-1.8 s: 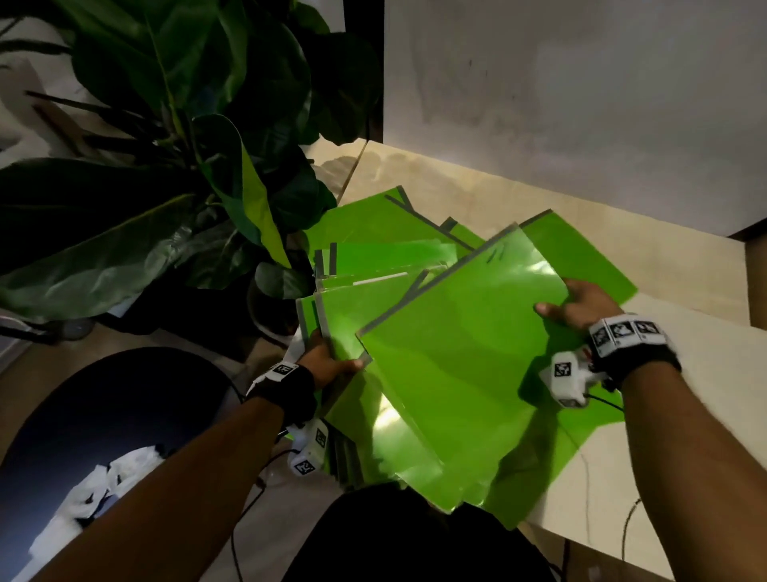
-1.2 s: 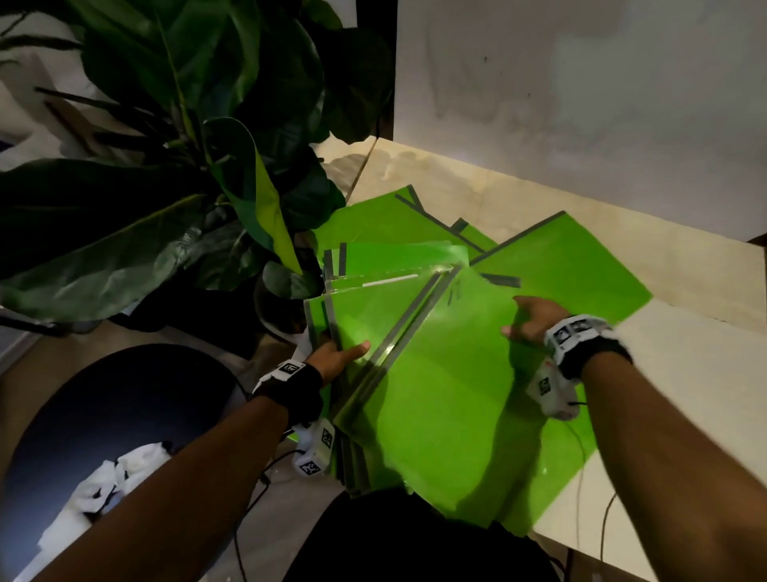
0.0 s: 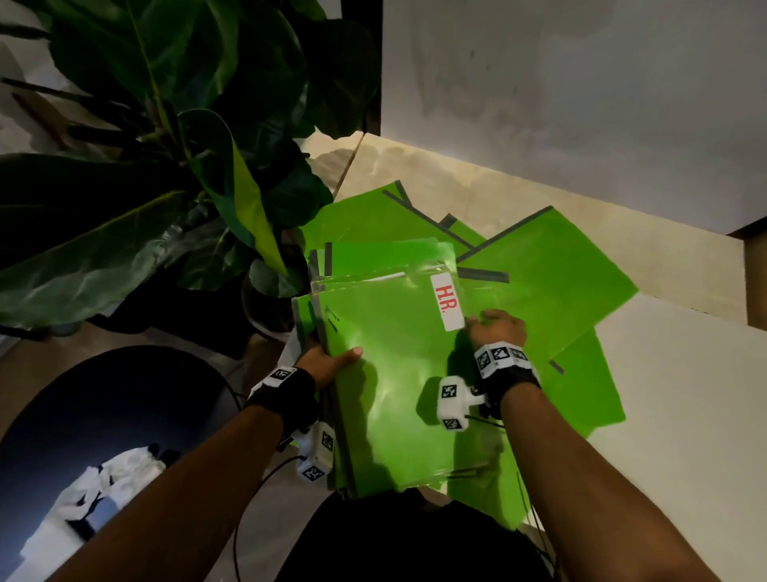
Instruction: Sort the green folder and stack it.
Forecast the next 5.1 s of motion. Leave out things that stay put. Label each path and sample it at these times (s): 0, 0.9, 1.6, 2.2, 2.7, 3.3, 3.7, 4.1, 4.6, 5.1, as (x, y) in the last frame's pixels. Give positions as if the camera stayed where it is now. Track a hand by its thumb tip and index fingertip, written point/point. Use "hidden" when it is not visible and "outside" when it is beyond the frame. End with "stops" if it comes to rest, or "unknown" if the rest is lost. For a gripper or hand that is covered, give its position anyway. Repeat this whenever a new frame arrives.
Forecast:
stack of green folders: (393, 372) (396, 366) (394, 383) (381, 385) (385, 386) (392, 380) (395, 379) (398, 377) (410, 372) (521, 361)
green folder with HR label: (398, 384) (398, 375) (394, 390) (344, 318) (340, 321) (340, 319) hidden hidden hidden hidden
green folder with faded label: hidden (532, 322) (572, 262) (447, 349) (497, 255) (438, 355) (404, 383) (402, 383) (413, 384) (522, 376)
green folder with grey spine: hidden hidden (425, 251) (411, 422) (427, 390) hidden hidden hidden hidden hidden
left hand: (359, 350)/(344, 345) (345, 352)/(343, 349) (352, 347)/(331, 345) (354, 344)/(342, 338) (350, 377)/(333, 344) (355, 361)/(330, 338) (343, 340)/(328, 338) (356, 339)/(330, 335) (367, 349)/(363, 342) (449, 324)/(434, 315)
right hand: (468, 318)/(485, 318) (576, 276)/(596, 249) (701, 201)/(705, 201) (479, 261)/(479, 249) (589, 213)/(574, 214) (518, 317)/(527, 310) (464, 316)/(472, 303) (441, 327)/(465, 316) (466, 320)/(485, 324) (579, 331)/(583, 351)

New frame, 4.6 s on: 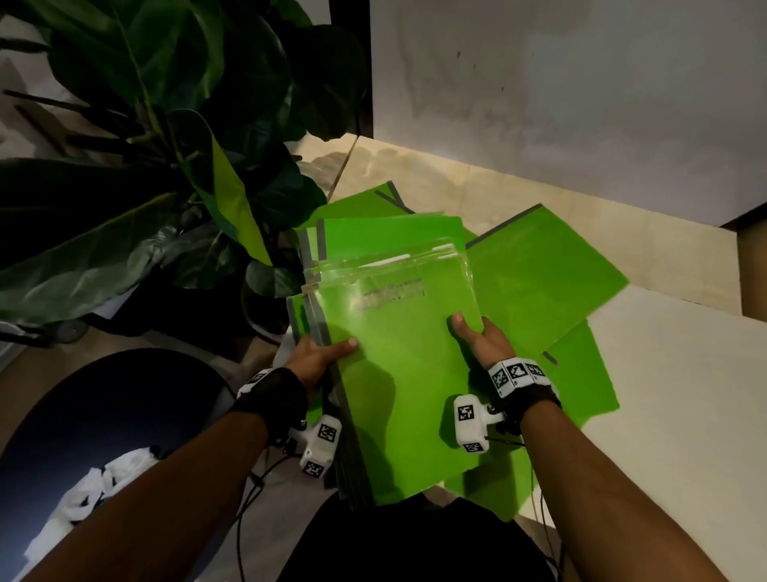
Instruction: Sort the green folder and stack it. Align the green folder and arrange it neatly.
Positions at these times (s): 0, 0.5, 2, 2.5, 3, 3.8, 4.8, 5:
stack of green folders: (401, 366) (510, 352) (579, 422) (578, 417) (582, 420) (585, 423) (595, 424) (588, 422)
green folder with faded label: (405, 378) (512, 367) (579, 431) (578, 421) (581, 424) hidden hidden hidden
pair of green folders: (542, 278) (542, 278) (555, 279) (580, 264) (720, 178) (698, 461) (721, 446) (713, 445)
left hand: (359, 343)/(355, 337) (438, 317)/(424, 309) (482, 259)/(440, 239) (488, 248)/(458, 237) (562, 168)/(515, 153) (554, 405)/(526, 351) (624, 355)/(611, 322) (618, 340)/(618, 313)
right hand: (456, 314)/(476, 318) (567, 322)/(573, 342) (657, 409)/(661, 445) (659, 408)/(654, 447) (660, 401)/(645, 443) (657, 403)/(654, 442) (678, 401)/(651, 438) (672, 403)/(653, 438)

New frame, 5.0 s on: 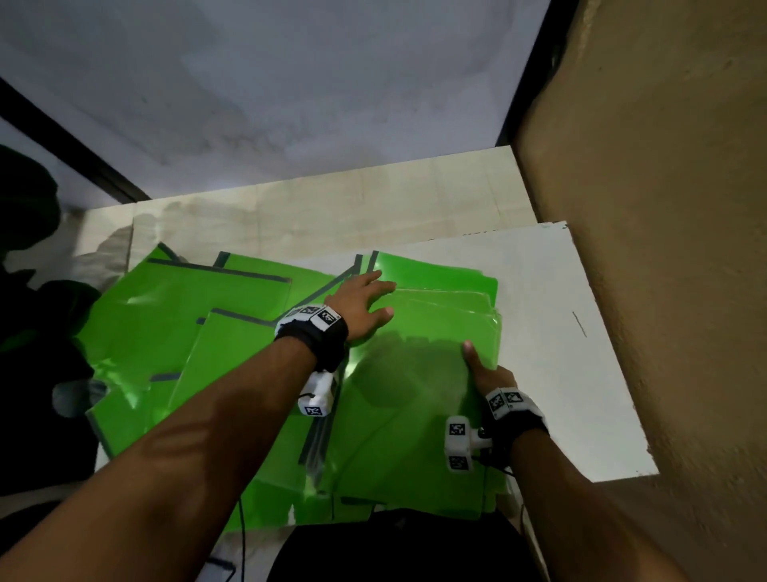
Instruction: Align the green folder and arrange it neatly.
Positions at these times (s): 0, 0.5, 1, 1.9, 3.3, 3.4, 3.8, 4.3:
stack of green folders: (413, 390) (430, 393) (440, 399) (440, 401) (438, 404) (439, 403) (464, 430) (435, 399)
pair of green folders: (413, 402) (429, 402) (439, 412) (440, 412) (437, 416) (439, 413) hidden hidden
pair of green folders: (228, 372) (275, 405) (279, 410) (261, 387) (220, 263) (202, 206) (378, 352) (428, 402)
left hand: (391, 309)/(392, 281) (268, 416)/(293, 341) (291, 355)/(301, 335) (267, 330)/(240, 319) (200, 227)/(174, 221) (166, 189)/(139, 185) (346, 324)/(327, 323) (398, 317)/(381, 257)
right hand: (463, 342)/(478, 373) (477, 348)/(492, 394) (491, 361)/(502, 410) (491, 359)/(503, 410) (490, 357)/(501, 409) (489, 357)/(500, 409) (494, 355)/(503, 403) (505, 356)/(510, 392)

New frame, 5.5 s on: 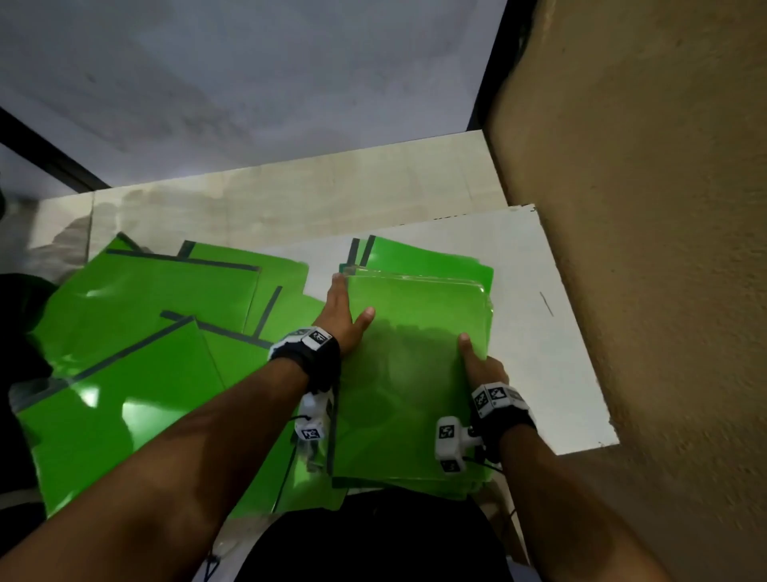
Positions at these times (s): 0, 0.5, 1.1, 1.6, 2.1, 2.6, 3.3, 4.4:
green folders with torn edge: (132, 414) (138, 438) (154, 437) (182, 428) (261, 310) (408, 385) (404, 382) (402, 378)
green folder with grey spine: (162, 294) (162, 294) (162, 294) (162, 294) (162, 294) (162, 294) (152, 326) (198, 328)
left hand: (372, 309)/(340, 274) (156, 407)/(117, 356) (195, 397)/(212, 334) (227, 357)/(243, 327) (220, 233)/(219, 231) (348, 351)/(331, 325) (284, 357)/(246, 353) (184, 271)/(180, 253)
right hand: (463, 333)/(471, 367) (458, 331)/(474, 371) (462, 335)/(480, 371) (461, 335)/(481, 369) (461, 333)/(464, 377) (479, 336)/(467, 371) (456, 338)/(479, 370) (440, 351)/(471, 384)

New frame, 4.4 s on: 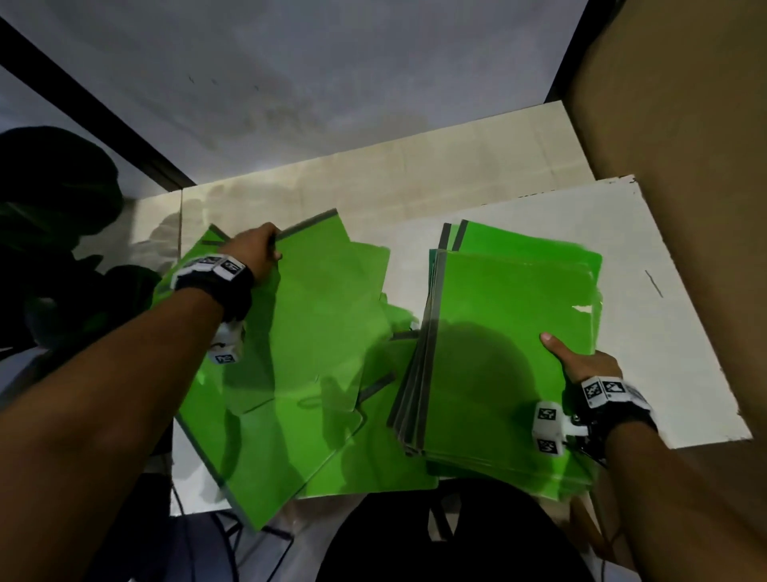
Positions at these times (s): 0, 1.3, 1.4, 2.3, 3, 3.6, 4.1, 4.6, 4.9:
stack of green folders: (509, 358) (505, 360) (517, 375) (504, 372) (513, 368) stops
green folders with torn edge: (509, 360) (504, 365) (522, 369) hidden hidden hidden hidden hidden hidden
green folder with grey spine: (294, 312) (362, 139) (427, 197) (514, 389) (505, 379) stops
green folders with grey spines: (336, 384) (336, 384) (336, 384) (313, 327) (298, 327) (262, 438) (289, 457) (289, 362) (270, 280)
left hand: (279, 256)/(274, 240) (278, 121)/(295, 85) (343, 176)/(348, 126) (309, 338)/(283, 312) (231, 336)/(229, 333) (245, 343)/(257, 336) (275, 400)/(304, 350) (256, 310)/(252, 292) (222, 291)/(201, 290)
right hand: (538, 334)/(574, 369) (538, 332)/(573, 368) (540, 332)/(574, 366) (587, 316)/(561, 375) (578, 317)/(574, 365) (569, 354)/(591, 317) (569, 350)/(588, 314) (565, 364)/(585, 311) (569, 355)/(587, 313)

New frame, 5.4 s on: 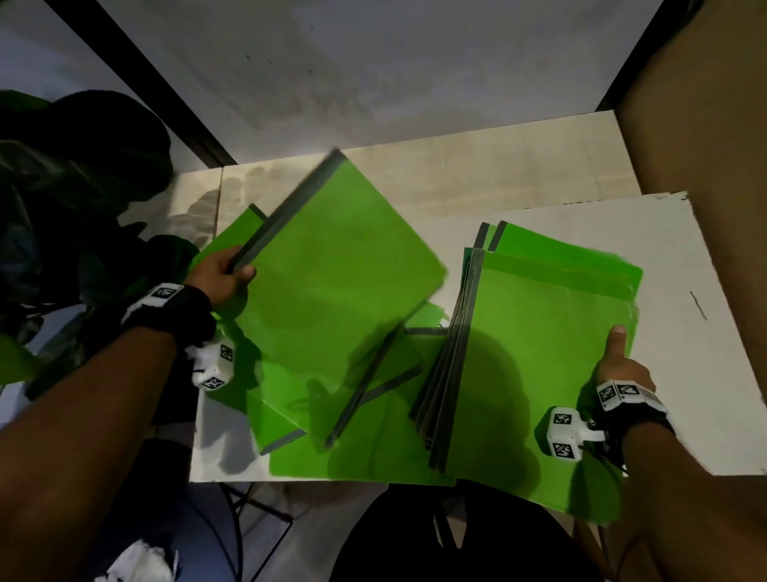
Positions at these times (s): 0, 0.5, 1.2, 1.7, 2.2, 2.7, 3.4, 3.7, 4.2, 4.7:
stack of green folders: (539, 372) (539, 371) (536, 372) (534, 374) (546, 395) (539, 368) (539, 365) (559, 366) (567, 376) (567, 376)
green folder with grey spine: (539, 382) (538, 381) (535, 380) (533, 380) (552, 402) hidden hidden hidden hidden hidden
green folders with grey spines: (336, 270) (288, 360) (310, 376) (360, 344) (530, 246) (570, 351) (550, 351) (566, 354) (579, 357) (587, 357)
green folder with grey spine: (318, 396) (318, 396) (318, 396) (318, 396) (318, 396) (318, 396) (322, 377) (323, 372) (358, 409) (344, 402)
left hand: (253, 268)/(253, 260) (328, 301)/(309, 302) (363, 347)/(366, 351) (335, 276)/(342, 267) (389, 242)/(375, 248) (477, 362)/(447, 343) (380, 416)/(377, 361) (391, 393)/(417, 391) (409, 339)/(432, 326) (306, 328)/(292, 293)
right hand: (602, 358)/(625, 331) (601, 370)/(628, 333) (610, 335)/(629, 357) (622, 329)/(609, 366) (626, 327)/(598, 376) (629, 331)/(603, 375) (596, 321)/(598, 383) (613, 322)/(618, 383) (627, 337)/(630, 396) (627, 334)/(631, 392)

